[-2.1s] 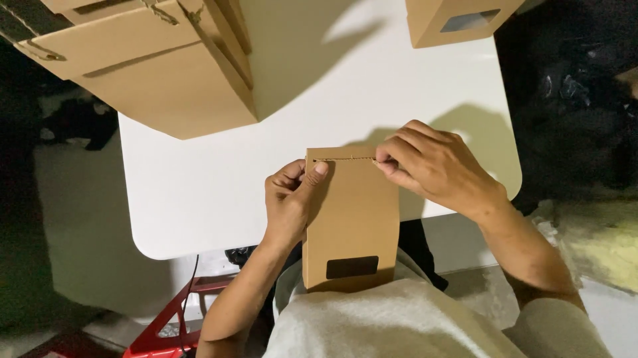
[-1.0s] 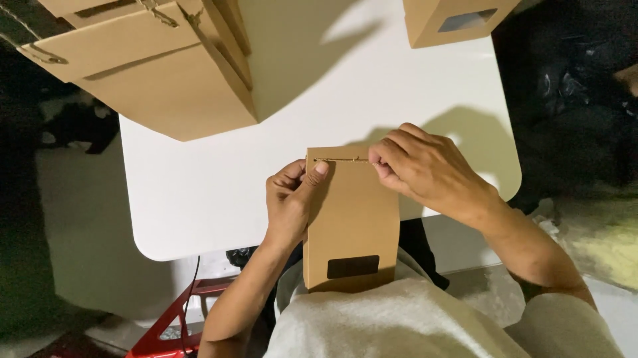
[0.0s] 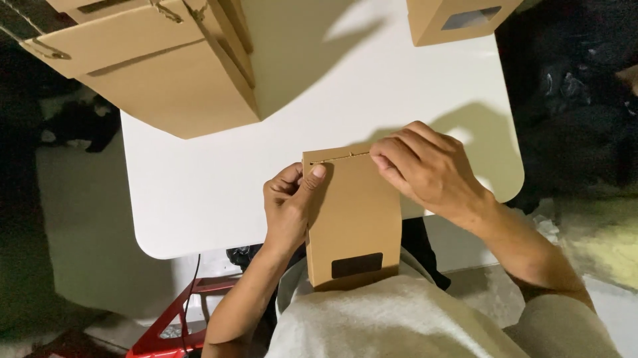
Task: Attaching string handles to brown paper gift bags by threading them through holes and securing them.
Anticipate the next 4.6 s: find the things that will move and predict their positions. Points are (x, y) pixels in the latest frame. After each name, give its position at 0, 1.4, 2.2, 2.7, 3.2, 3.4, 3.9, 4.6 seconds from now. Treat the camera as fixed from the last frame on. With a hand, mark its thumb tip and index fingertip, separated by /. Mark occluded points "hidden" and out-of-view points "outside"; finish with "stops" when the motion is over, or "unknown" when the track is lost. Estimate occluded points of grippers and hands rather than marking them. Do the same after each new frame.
brown paper gift bag with twine: (354, 217) (534, 23) outside outside outside outside stops
brown paper gift bag with twine: (159, 68) (159, 68) (159, 68) (154, 76) (159, 77) (167, 120) (325, 213) (332, 217)
left hand: (327, 162)/(329, 180) (201, 212)/(202, 199) (67, 48)/(11, 14) (82, 50)/(39, 18) (81, 49)/(84, 71) (76, 94)/(89, 113) (272, 159)/(274, 165) (296, 167)/(297, 171)
right hand: (378, 154)/(380, 155) (529, 64)/(563, 8) (495, 48)/outside outside outside outside (412, 171)/(412, 138) (375, 167)/(380, 152)

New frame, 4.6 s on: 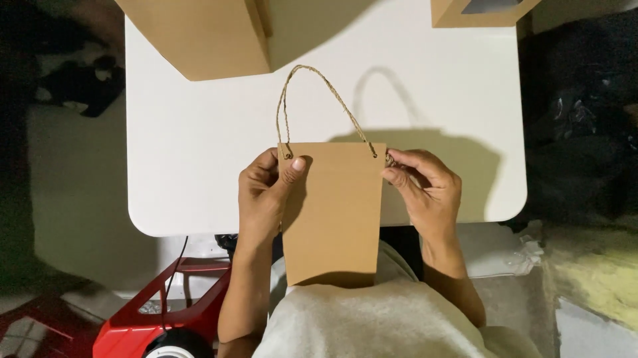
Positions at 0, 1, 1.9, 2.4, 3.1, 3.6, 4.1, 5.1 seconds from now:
brown paper gift bag with twine: (331, 214) (332, 212) (340, 201) (356, 192) (424, 265) (376, 241) (357, 214) (356, 214)
left hand: (303, 159)/(303, 163) (301, 157)/(287, 139) (433, 232)/(418, 155) (439, 205)/(467, 169) (431, 249)/(432, 241) (355, 212)/(350, 231) (324, 163)/(324, 185) (336, 159)/(332, 182)
right hand: (382, 169)/(389, 154) (456, 162)/(456, 162) (527, 205)/(522, 193) outside outside/(560, 55) (413, 118)/(414, 120) (429, 171)/(433, 165) (395, 159)/(399, 155)

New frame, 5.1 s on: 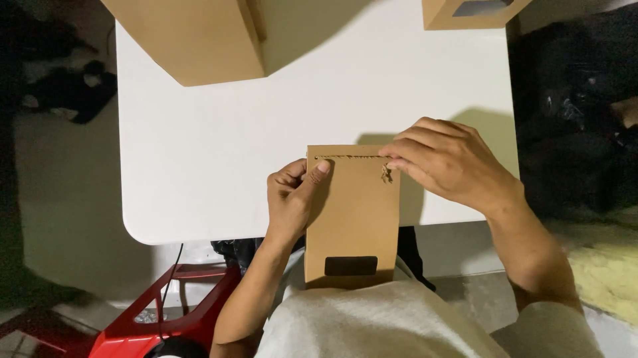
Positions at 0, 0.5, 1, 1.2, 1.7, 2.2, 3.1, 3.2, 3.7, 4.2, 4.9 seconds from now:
brown paper gift bag with twine: (353, 216) (353, 216) (354, 214) (350, 210) (404, 174) (530, 20) outside outside (499, 19) stops
brown paper gift bag with twine: (193, 38) (193, 38) (193, 38) (193, 38) (193, 38) (193, 38) outside outside (319, 189) (335, 208) (333, 209)
left hand: (332, 161)/(328, 184) (330, 163)/(327, 187) (327, 162)/(324, 186) (323, 158)/(322, 180) (299, 185)/(307, 152) (228, 163)/(226, 143) outside outside (279, 112)/(279, 119) (312, 140)/(311, 151) (310, 145)/(309, 155)
right hand: (391, 160)/(395, 157) (389, 158)/(403, 162) (394, 159)/(387, 164) (408, 162)/(407, 150) (432, 218)/(437, 184) (527, 65)/(556, 17) (505, 51)/(535, 6) (514, 56)/outside (425, 154)/(434, 124) (387, 167)/(392, 136) (402, 157)/(402, 153)

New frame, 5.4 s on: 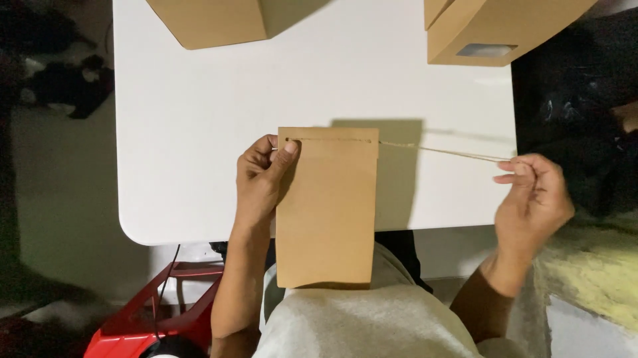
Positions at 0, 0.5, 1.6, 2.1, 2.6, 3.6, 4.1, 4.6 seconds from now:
brown paper gift bag with twine: (327, 207) (300, 185) (277, 178) (303, 209) (348, 218) (348, 230) stops
left hand: (299, 147)/(298, 158) (295, 108)/(295, 118) (353, 197)/(359, 181) (386, 255)/(389, 259) (325, 164)/(314, 185) (337, 168)/(341, 171) stops
right hand: (520, 164)/(510, 161) (568, 187)/(569, 187) (493, 287)/(504, 270) (469, 108)/(465, 105) (476, 189)/(469, 188) (393, 172)/(390, 175) (387, 177)/(394, 178) (388, 178)/(391, 177)

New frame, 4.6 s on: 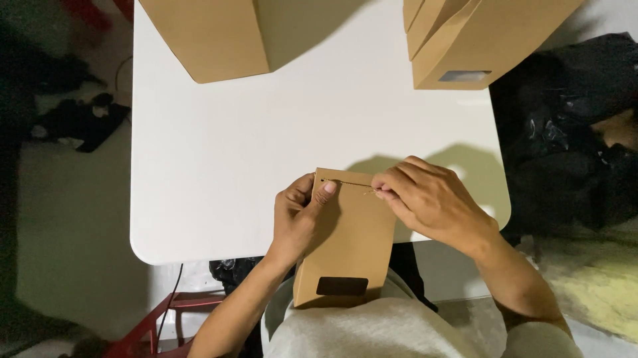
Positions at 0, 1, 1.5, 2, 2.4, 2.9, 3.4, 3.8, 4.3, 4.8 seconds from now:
brown paper gift bag with twine: (347, 239) (354, 230) (490, 144) (515, 68) (507, 66) (505, 73) stops
brown paper gift bag with twine: (211, 37) (211, 37) (211, 37) (211, 37) (211, 37) (211, 37) outside (220, 33) (329, 183) (332, 197)
left hand: (335, 182)/(339, 187) (310, 204)/(312, 187) (325, 234)/(316, 193) (275, 219)/(276, 204) (275, 204)/(275, 191) outside outside outside/(141, 1) (313, 112)/(312, 120) (315, 124)/(320, 135)
right hand: (382, 192)/(385, 191) (394, 254)/(397, 208) (495, 180)/(513, 144) (527, 95)/(546, 59) (512, 97)/(533, 61) (497, 146)/(526, 112) (459, 167)/(476, 142) (456, 168)/(461, 149) (451, 166)/(452, 155) (414, 156)/(418, 138)

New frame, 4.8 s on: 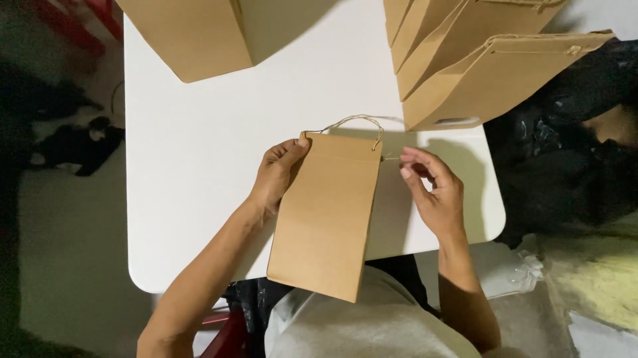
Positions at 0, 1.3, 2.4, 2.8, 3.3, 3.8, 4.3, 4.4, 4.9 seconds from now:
brown paper gift bag with twine: (327, 214) (330, 228) (319, 239) (363, 237) (377, 260) (404, 306) (338, 245) (337, 240) (347, 249)
left hand: (306, 142)/(312, 153) (319, 152)/(321, 166) (323, 159)/(319, 172) (412, 277)/(392, 204) (414, 245)/(414, 235) (416, 286)/(399, 291) (322, 202)/(329, 210) (321, 189)/(327, 199) (331, 182)/(333, 174)
right hand: (405, 169)/(407, 151) (403, 175)/(404, 165) (516, 238)/(510, 235) (469, 261)/(462, 253) (591, 153)/(589, 149) (370, 111)/(368, 112) (418, 187)/(415, 185) (423, 194)/(420, 192) (401, 189)/(403, 185)

